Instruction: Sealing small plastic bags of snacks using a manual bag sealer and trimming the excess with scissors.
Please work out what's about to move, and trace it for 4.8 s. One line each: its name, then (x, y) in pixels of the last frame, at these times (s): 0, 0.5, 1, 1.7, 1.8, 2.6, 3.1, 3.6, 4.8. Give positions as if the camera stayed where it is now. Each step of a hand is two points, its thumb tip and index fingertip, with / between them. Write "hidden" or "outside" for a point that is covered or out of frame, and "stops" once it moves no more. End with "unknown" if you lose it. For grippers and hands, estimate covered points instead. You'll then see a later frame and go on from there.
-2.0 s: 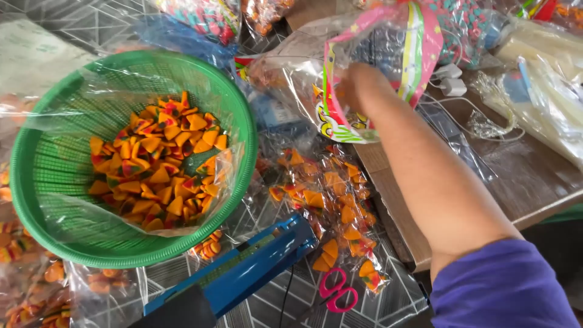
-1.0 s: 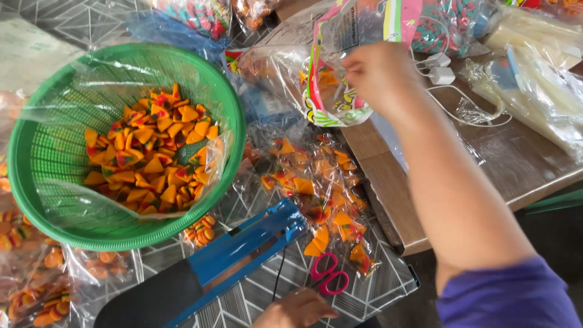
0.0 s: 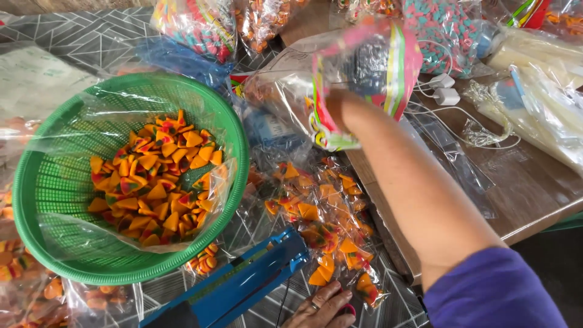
small clear packet of orange triangular gummies: hidden (352, 101) (389, 198) outside outside outside outside outside (240, 321)
blue bag sealer with black handle: (232, 287) (232, 287) (232, 287) (232, 287) (232, 287) (232, 287) (232, 287) (232, 287) (223, 298)
left hand: outside/(355, 314) outside/(354, 317) outside/(299, 317) outside outside outside/(251, 321) outside/(245, 323) outside (235, 325)/(257, 312)
right hand: (334, 123)/(331, 114) (348, 90)/(352, 91) (422, 202)/(412, 164) outside outside (261, 255)/(256, 249) outside outside (209, 249)/(235, 253)

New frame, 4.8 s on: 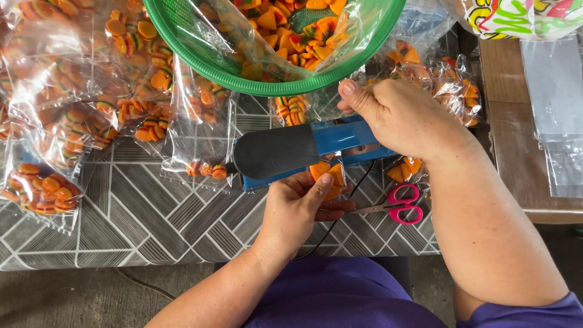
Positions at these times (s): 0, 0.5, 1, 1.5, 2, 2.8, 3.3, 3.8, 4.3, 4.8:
left hand: (329, 174)/(342, 176) (329, 174)/(342, 178) (340, 183)/(345, 187) (335, 178)/(346, 187) (333, 175)/(346, 185) (339, 175)/(344, 185) (343, 181)/(344, 186) (340, 188)/(339, 188) (342, 176)/(349, 186) (343, 174)/(350, 184)
right hand: (343, 82)/(341, 111) (335, 93)/(364, 129) (334, 98)/(368, 132) (335, 97)/(364, 131) (335, 97)/(365, 132) (340, 91)/(351, 122) (380, 179)/(375, 170) (365, 184)/(355, 180) (390, 75)/(361, 97) (309, 81)/(365, 128)

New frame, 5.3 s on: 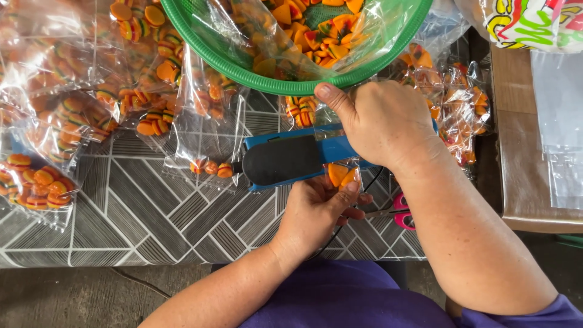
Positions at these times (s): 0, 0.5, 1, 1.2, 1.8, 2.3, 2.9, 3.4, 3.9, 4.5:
small clear packet of orange triangular gummies: (343, 174) (343, 175) (343, 175) (343, 175) (342, 177) (343, 175) (349, 194) (345, 203) (340, 212) (324, 186)
blue bag sealer with black handle: (330, 153) (330, 156) (330, 156) (330, 156) (332, 156) (343, 146) stops
left hand: (357, 182)/(361, 190) (357, 184)/(363, 191) (358, 184)/(364, 193) (358, 183)/(363, 189) (368, 191)/(362, 194) (362, 193)/(361, 189) (363, 213)/(355, 214) (342, 201)/(344, 198) (331, 193)/(330, 199) (333, 195)/(333, 190)
right hand: (321, 91)/(372, 134) (319, 95)/(372, 135) (321, 94)/(369, 132) (321, 95)/(371, 133) (345, 81)/(371, 122) (414, 192)/(403, 178) (366, 186)/(360, 183) (359, 201)/(356, 199) (354, 189)/(350, 193) (405, 185)/(402, 180)

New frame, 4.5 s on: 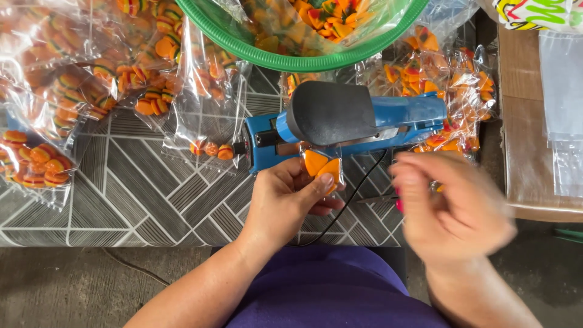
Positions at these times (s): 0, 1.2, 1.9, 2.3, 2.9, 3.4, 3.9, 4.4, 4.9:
blue bag sealer with black handle: (343, 126) (333, 132) (335, 135) (334, 135) (335, 134) (343, 129) stops
left hand: (331, 175)/(332, 171) (330, 169)/(337, 173) (326, 165)/(338, 169) (325, 166)/(337, 166) (327, 165)/(337, 172) (333, 173)/(330, 173) (332, 171)/(331, 172) (334, 172)/(333, 173) (336, 179)/(334, 170)
right hand: (405, 161)/(402, 157) (323, 82)/(360, 123) (328, 85)/(355, 116) (330, 84)/(346, 117) (329, 81)/(358, 122) (412, 104)/(408, 99) (355, 167)/(338, 142) (352, 163)/(331, 144) (359, 164)/(344, 144)

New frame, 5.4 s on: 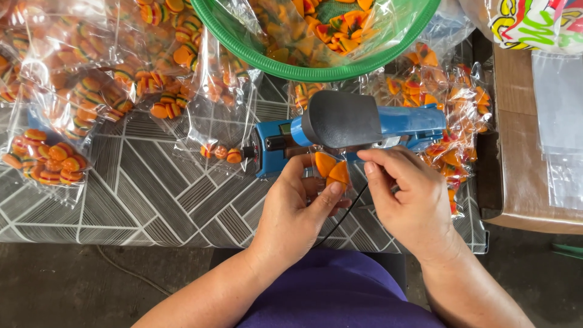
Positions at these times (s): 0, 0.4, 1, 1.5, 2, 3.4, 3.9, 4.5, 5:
small clear packet of orange triangular gummies: (332, 169) (336, 171) (333, 170) (334, 171) (333, 181) stops
blue bag sealer with black handle: (348, 133) (348, 133) (348, 133) (348, 133) (348, 133) (348, 133) (342, 138) (340, 140) (336, 143)
left hand: (339, 185)/(326, 160) (333, 183)/(325, 157) (336, 190)/(318, 150) (335, 193)/(322, 154) (333, 179)/(329, 158) (330, 179)/(335, 179) stops
right hand: (369, 161)/(357, 157) (354, 165)/(338, 175) (346, 160)/(334, 174) (351, 157)/(336, 165) (350, 168)/(337, 164) (355, 204)/(353, 169) (388, 63)/(370, 100) (371, 69)/(360, 105) (355, 84)/(358, 114)

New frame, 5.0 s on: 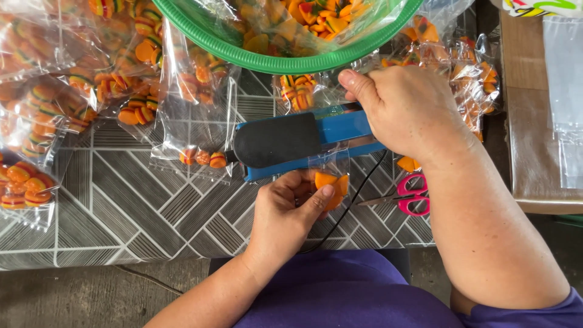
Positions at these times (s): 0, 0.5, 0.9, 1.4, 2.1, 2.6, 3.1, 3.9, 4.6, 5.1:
small clear packet of orange triangular gummies: (331, 185) (330, 182) (330, 185) (332, 183) (330, 183) (330, 178) (322, 178) (324, 179) (330, 186) (343, 196)
blue bag sealer with black handle: (328, 138) (325, 142) (327, 143) (328, 142) (330, 141) (341, 132) stops
left hand: (330, 187)/(331, 180) (339, 189)/(333, 172) (342, 191)/(333, 171) (345, 192)/(335, 173) (345, 194)/(335, 172) (343, 196)/(334, 171) (337, 194)/(331, 173) (336, 195)/(331, 174) (340, 196)/(333, 174) (339, 197)/(336, 167)
right hand: (344, 73)/(350, 105) (344, 70)/(347, 106) (346, 72)/(349, 111) (346, 72)/(352, 112) (376, 61)/(370, 95) (373, 193)/(358, 158) (336, 181)/(313, 136) (339, 180)/(321, 151) (365, 166)/(350, 134) (373, 177)/(357, 166)

